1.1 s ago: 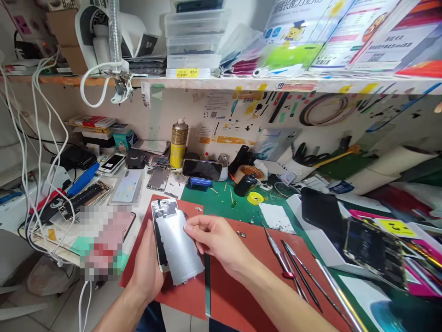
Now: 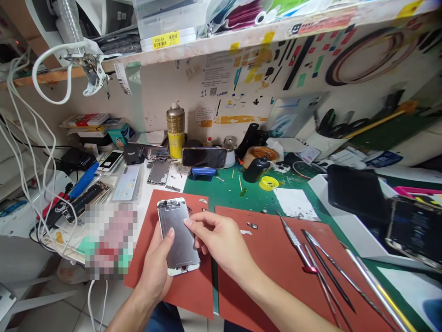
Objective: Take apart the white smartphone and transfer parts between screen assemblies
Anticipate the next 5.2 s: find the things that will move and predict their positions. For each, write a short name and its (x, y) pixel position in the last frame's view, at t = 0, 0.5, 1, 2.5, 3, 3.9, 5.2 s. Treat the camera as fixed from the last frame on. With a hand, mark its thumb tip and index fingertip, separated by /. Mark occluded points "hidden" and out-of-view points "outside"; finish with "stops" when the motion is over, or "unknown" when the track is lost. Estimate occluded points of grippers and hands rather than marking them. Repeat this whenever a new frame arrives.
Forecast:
white phone screen assembly: (178, 236) (178, 236) (180, 238) (180, 238) (164, 229) stops
silver metal screen backplate: (179, 238) (178, 238) (180, 239) (181, 240) (164, 229) stops
left hand: (176, 227)/(174, 213) (173, 226)/(171, 211) (178, 230)/(177, 216) (182, 233)/(177, 218) (166, 225)/(159, 212) stops
right hand: (184, 218)/(186, 227) (184, 222)/(189, 224) (185, 225)/(191, 231) (187, 224)/(190, 232) (185, 255)/(182, 256) (170, 258)/(177, 251) (168, 258)/(178, 251)

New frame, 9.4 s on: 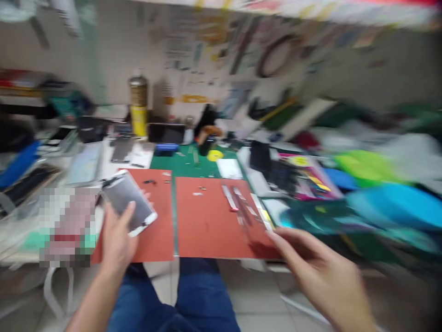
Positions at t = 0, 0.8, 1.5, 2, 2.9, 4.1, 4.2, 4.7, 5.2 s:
white phone screen assembly: (129, 202) (135, 200) (140, 202) (142, 201) (144, 202) (148, 205) stops
silver metal screen backplate: (129, 202) (135, 200) (140, 202) (142, 201) (144, 202) (147, 204) stops
silver screwdriver with red cap: (229, 196) (235, 186) (233, 197) (193, 177) (193, 175) (179, 186) stops
left hand: (140, 200)/(127, 188) (146, 198)/(127, 183) (148, 201)/(135, 187) (150, 203)/(135, 188) (151, 206)/(145, 198) (159, 212)/(158, 217) stops
right hand: (276, 238)/(277, 235) (234, 191)/(235, 196) (214, 199)/(215, 206) (190, 172)/(197, 163) (186, 177)/(196, 164) (176, 187)/(186, 179) stops

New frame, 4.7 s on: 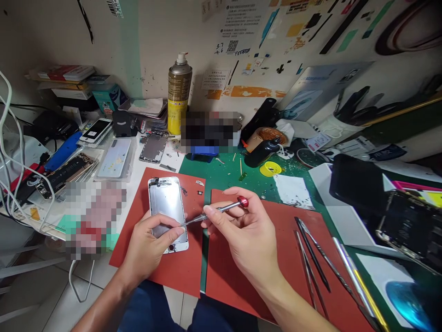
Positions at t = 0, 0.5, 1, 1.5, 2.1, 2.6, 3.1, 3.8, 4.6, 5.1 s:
white phone screen assembly: (168, 214) (168, 214) (167, 215) (165, 208) (160, 205) stops
silver metal screen backplate: (168, 213) (168, 213) (167, 215) (165, 208) (160, 205) stops
silver screwdriver with red cap: (215, 211) (218, 212) (223, 210) (231, 235) (227, 237) (226, 235) (226, 236) (224, 240) (223, 241) (259, 220)
left hand: (181, 226)/(179, 229) (181, 226)/(179, 229) (179, 225)/(170, 205) (176, 226)/(149, 187) (178, 230)/(143, 185) (180, 231)/(143, 184) (181, 232)/(144, 185) (183, 235)/(145, 184) (184, 235)/(144, 184) (174, 221)/(143, 183)
right hand: (208, 207)/(225, 195) (208, 208)/(225, 195) (218, 205)/(235, 192) (234, 232)/(247, 221) (227, 235)/(244, 225) (225, 234)/(240, 224) (225, 234)/(238, 224) (228, 231)/(231, 231) (226, 233)/(231, 234) (254, 214)/(268, 211)

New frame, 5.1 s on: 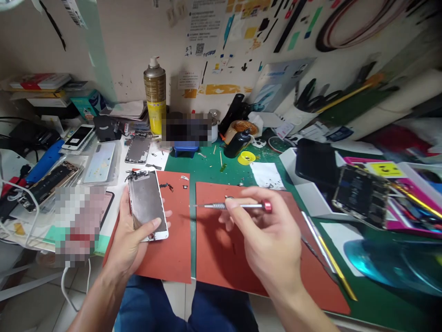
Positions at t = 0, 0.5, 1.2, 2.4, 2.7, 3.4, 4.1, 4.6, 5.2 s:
white phone screen assembly: (148, 206) (150, 209) (153, 210) (155, 215) (156, 215) (156, 216) (150, 220) (153, 227) (154, 227)
silver metal screen backplate: (148, 206) (150, 209) (153, 210) (155, 213) (155, 213) (156, 214) (150, 220) (153, 227) (154, 227)
silver screwdriver with red cap: (232, 206) (211, 194) (209, 194) (199, 211) (200, 213) (200, 212) (205, 206) (201, 208) (201, 208)
left hand: (160, 217)/(130, 186) (156, 210)/(132, 187) (156, 211)/(134, 188) (170, 225)/(167, 228) (170, 225)/(168, 228) (176, 231)/(168, 225) (156, 214)/(144, 194) (161, 215)/(150, 202) (162, 218)/(151, 202)
right hand: (227, 201)/(240, 197) (208, 191)/(218, 189) (204, 190)/(214, 189) (194, 204)/(204, 204) (193, 207)/(205, 207) (196, 205)/(206, 206) (202, 200)/(212, 200) (200, 202)/(210, 202) (200, 204)/(210, 202)

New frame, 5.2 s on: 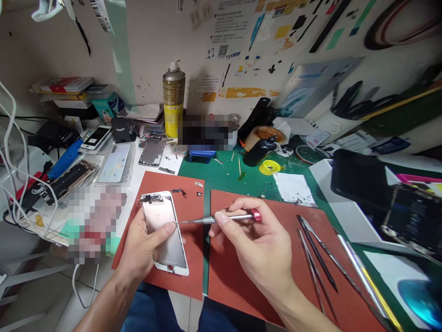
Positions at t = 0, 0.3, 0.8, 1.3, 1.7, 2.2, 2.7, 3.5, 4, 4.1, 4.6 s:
white phone screen assembly: (165, 232) (165, 232) (165, 232) (166, 232) (164, 228) (162, 212) (163, 216) stops
silver metal screen backplate: (165, 232) (165, 232) (165, 232) (166, 232) (164, 228) (162, 212) (163, 216) stops
silver screwdriver with red cap: (220, 219) (221, 222) (222, 223) (223, 223) (236, 212) (227, 209) (222, 214) (216, 222) stops
left hand: (174, 223)/(163, 206) (174, 222)/(161, 203) (175, 224)/(163, 205) (174, 223)/(162, 205) (170, 216)/(161, 201) (164, 215)/(156, 192) (172, 225)/(163, 207) (181, 229)/(178, 232) stops
right hand: (218, 214)/(230, 213) (216, 217)/(231, 219) (222, 214)/(231, 219) (221, 216)/(231, 221) (231, 204)/(242, 207) (225, 202)/(235, 206) (220, 203)/(230, 208) (213, 213)/(223, 214) stops

